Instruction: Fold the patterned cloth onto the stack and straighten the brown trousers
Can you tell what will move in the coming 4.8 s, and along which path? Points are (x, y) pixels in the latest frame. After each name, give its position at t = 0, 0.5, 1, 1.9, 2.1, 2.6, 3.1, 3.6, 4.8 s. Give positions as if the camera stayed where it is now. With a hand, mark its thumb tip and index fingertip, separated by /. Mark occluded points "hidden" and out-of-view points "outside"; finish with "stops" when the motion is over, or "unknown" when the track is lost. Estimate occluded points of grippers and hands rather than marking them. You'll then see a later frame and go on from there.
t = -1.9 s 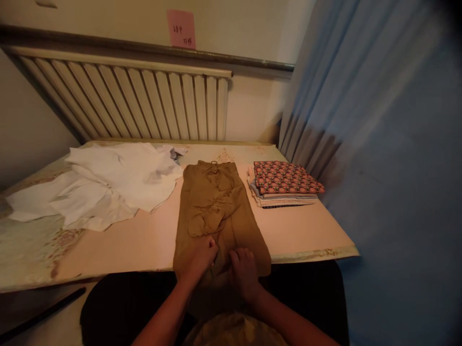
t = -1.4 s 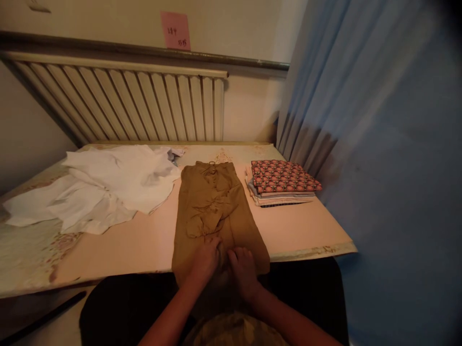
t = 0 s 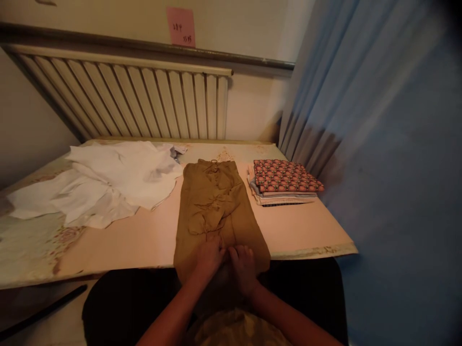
left hand: (221, 247)/(220, 249) (222, 251)/(220, 249) (224, 252)/(222, 247) (227, 251)/(222, 248) (223, 252)/(220, 247) (222, 251)/(221, 248) (220, 252)/(220, 251) (219, 245)/(220, 247) (215, 260)/(217, 250)

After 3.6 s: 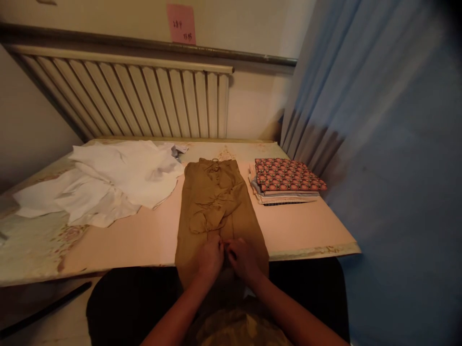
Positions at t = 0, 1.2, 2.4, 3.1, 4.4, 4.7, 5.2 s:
left hand: (220, 244)/(221, 246) (216, 259)/(218, 249) (219, 262)/(224, 249) (219, 260)/(223, 249) (220, 257)/(223, 256) (218, 249)/(221, 246) (213, 221)/(212, 209)
right hand: (232, 252)/(227, 255) (232, 255)/(227, 256) (231, 261)/(230, 264) (253, 280)/(250, 283) (257, 242)/(252, 235) (231, 237)/(230, 223) (231, 236)/(230, 222)

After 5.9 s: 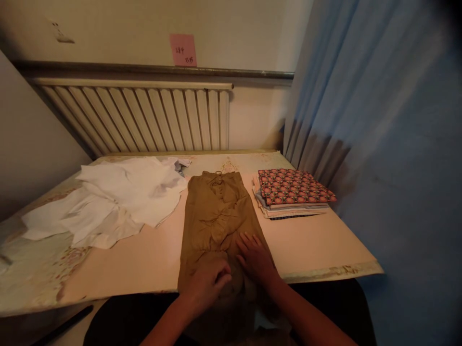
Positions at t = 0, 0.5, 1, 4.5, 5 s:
brown trousers: (221, 236) (221, 235) (221, 236) (220, 226) (216, 226)
left hand: (225, 272)/(225, 275) (222, 272)/(226, 259) (228, 259)/(230, 259) (218, 239)/(219, 240) (219, 239)/(222, 239)
right hand: (238, 256)/(236, 241) (238, 255)/(236, 241) (238, 255)/(236, 241) (243, 245)/(245, 230) (242, 227)/(244, 225)

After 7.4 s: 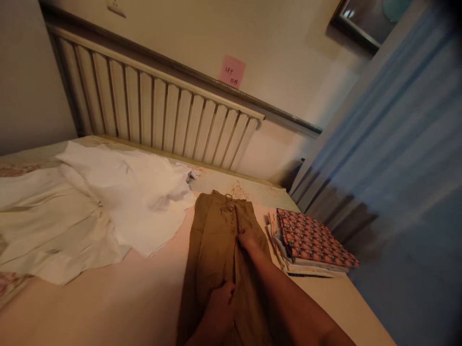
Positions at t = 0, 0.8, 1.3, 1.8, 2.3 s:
left hand: (239, 295)/(242, 297) (238, 295)/(241, 293) (238, 297)/(238, 284) (227, 291)/(232, 278) (226, 296)/(234, 277)

